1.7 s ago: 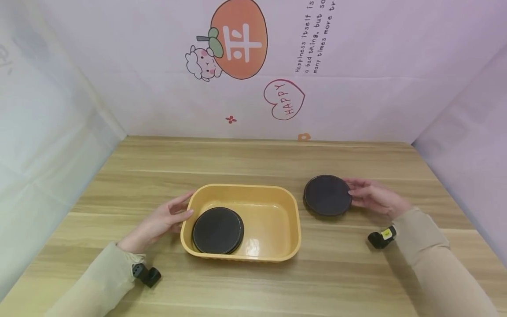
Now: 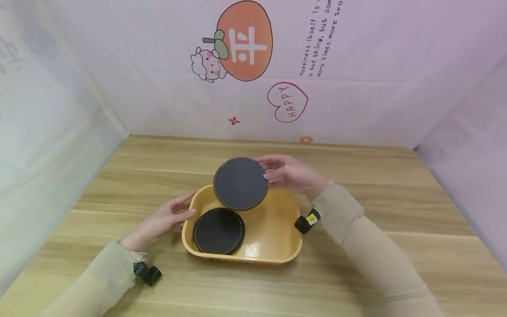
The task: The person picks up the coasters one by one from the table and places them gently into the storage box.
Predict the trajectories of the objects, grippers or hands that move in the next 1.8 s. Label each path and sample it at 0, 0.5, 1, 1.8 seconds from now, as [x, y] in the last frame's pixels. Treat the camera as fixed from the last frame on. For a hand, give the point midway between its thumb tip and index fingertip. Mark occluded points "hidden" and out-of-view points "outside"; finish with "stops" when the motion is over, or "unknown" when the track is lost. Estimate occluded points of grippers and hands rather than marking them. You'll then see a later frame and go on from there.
round black coaster: [241, 184] [225, 219] [221, 227] [219, 229]
right hand: [262, 170] [241, 199] [237, 208] [237, 205]

